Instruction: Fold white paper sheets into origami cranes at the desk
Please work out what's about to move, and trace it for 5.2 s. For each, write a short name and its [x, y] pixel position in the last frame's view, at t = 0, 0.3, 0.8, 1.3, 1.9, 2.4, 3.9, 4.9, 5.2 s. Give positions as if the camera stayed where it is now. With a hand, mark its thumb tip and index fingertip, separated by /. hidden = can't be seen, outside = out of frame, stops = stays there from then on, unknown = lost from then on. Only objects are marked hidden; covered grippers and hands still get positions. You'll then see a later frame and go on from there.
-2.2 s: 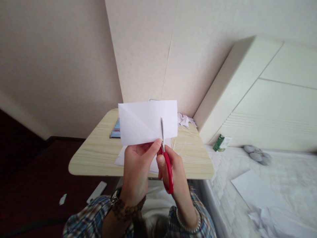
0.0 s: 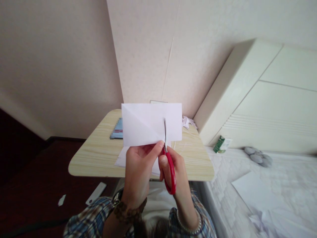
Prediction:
creased white paper sheet: [149, 124] [151, 124] [149, 126] [147, 126] [147, 126] [151, 130] stops
left hand: [164, 139]/[162, 139] [162, 142]/[155, 135] [149, 132]/[143, 132] [147, 132]/[141, 132] [149, 133]/[141, 130] [150, 138]/[144, 131] [152, 138]/[147, 133] stops
right hand: [157, 152]/[164, 165] [157, 153]/[165, 164] [159, 158]/[165, 166] [160, 160]/[165, 168] [165, 163]/[163, 168] [168, 157]/[164, 171] [165, 151]/[166, 168] [164, 151]/[165, 168] [163, 150]/[166, 168]

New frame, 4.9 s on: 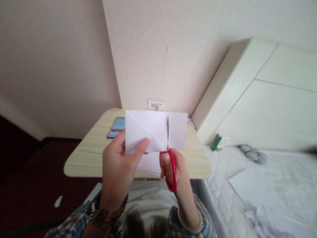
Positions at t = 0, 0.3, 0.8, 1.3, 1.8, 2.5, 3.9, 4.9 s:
creased white paper sheet: [148, 131] [147, 131] [146, 131] [147, 130] [147, 132] [147, 133] [157, 140] [162, 147]
left hand: [150, 138]/[143, 131] [150, 139]/[143, 130] [149, 138]/[142, 131] [149, 137]/[143, 131] [149, 138]/[143, 131] [149, 139]/[143, 131] [155, 146]/[153, 143] [147, 139]/[148, 140]
right hand: [161, 150]/[163, 167] [160, 150]/[163, 167] [161, 149]/[163, 164] [164, 151]/[165, 171] [163, 149]/[164, 169] [162, 147]/[164, 165] [176, 139]/[170, 137] [170, 146]/[170, 149]

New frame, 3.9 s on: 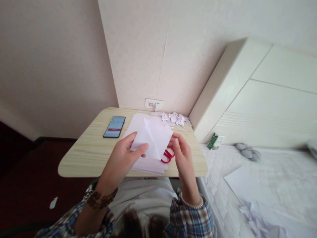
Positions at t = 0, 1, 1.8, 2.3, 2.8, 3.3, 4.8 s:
creased white paper sheet: [154, 138] [158, 146] [158, 148] [149, 148] [131, 137] [141, 147] [146, 152]
left hand: [151, 145]/[149, 141] [143, 138]/[144, 138] [142, 142]/[148, 136] [135, 135]/[134, 136] [119, 130]/[117, 130] [136, 139]/[133, 140] [141, 145]/[139, 146]
right hand: [173, 137]/[167, 135] [166, 144]/[166, 148] [166, 145]/[166, 149] [160, 150]/[161, 154] [173, 144]/[171, 143] [150, 152]/[144, 138] [171, 141]/[167, 145]

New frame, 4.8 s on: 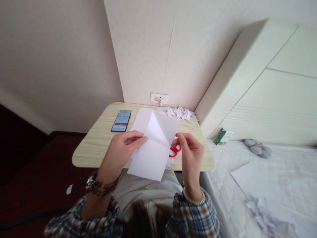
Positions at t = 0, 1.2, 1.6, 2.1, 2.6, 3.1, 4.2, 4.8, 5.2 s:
creased white paper sheet: [154, 145] [154, 148] [156, 140] [167, 140] [152, 137] [147, 138] [159, 154] [159, 152] [161, 150]
left hand: [149, 138]/[146, 139] [141, 133]/[144, 134] [155, 144]/[151, 127] [162, 158]/[162, 132] [153, 132]/[154, 129] [147, 131]/[145, 126] [167, 150]/[172, 143] [161, 144]/[164, 137] [163, 144]/[167, 138]
right hand: [178, 134]/[174, 138] [171, 144]/[156, 140] [170, 138]/[173, 123] [174, 135]/[182, 126] [163, 144]/[155, 137] [160, 155]/[160, 133] [165, 144]/[164, 145] [169, 146]/[169, 145] [169, 145]/[173, 151]

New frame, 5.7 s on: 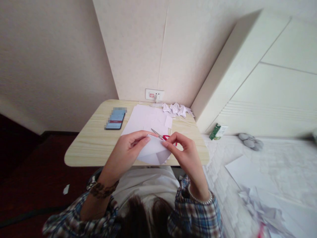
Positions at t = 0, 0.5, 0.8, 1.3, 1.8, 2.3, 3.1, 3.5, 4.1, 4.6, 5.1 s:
creased white paper sheet: [155, 151] [154, 150] [152, 150] [157, 152] [157, 149] [161, 149] [163, 153] [162, 138] [163, 141] [164, 149] [163, 140]
left hand: [152, 137]/[159, 137] [152, 135]/[158, 138] [148, 133]/[153, 140] [155, 143]/[156, 146] [152, 141]/[155, 144] [156, 147]/[157, 149] [156, 151]/[159, 152] [152, 141]/[151, 141] [157, 143]/[155, 146] [159, 147]/[158, 151] [156, 143]/[155, 147]
right hand: [162, 141]/[166, 148] [162, 141]/[168, 150] [163, 142]/[165, 147] [166, 144]/[166, 150] [172, 140]/[170, 145] [161, 144]/[164, 142] [167, 140]/[165, 145] [174, 134]/[176, 131] [164, 137]/[165, 143] [165, 137]/[167, 142] [163, 140]/[164, 143]

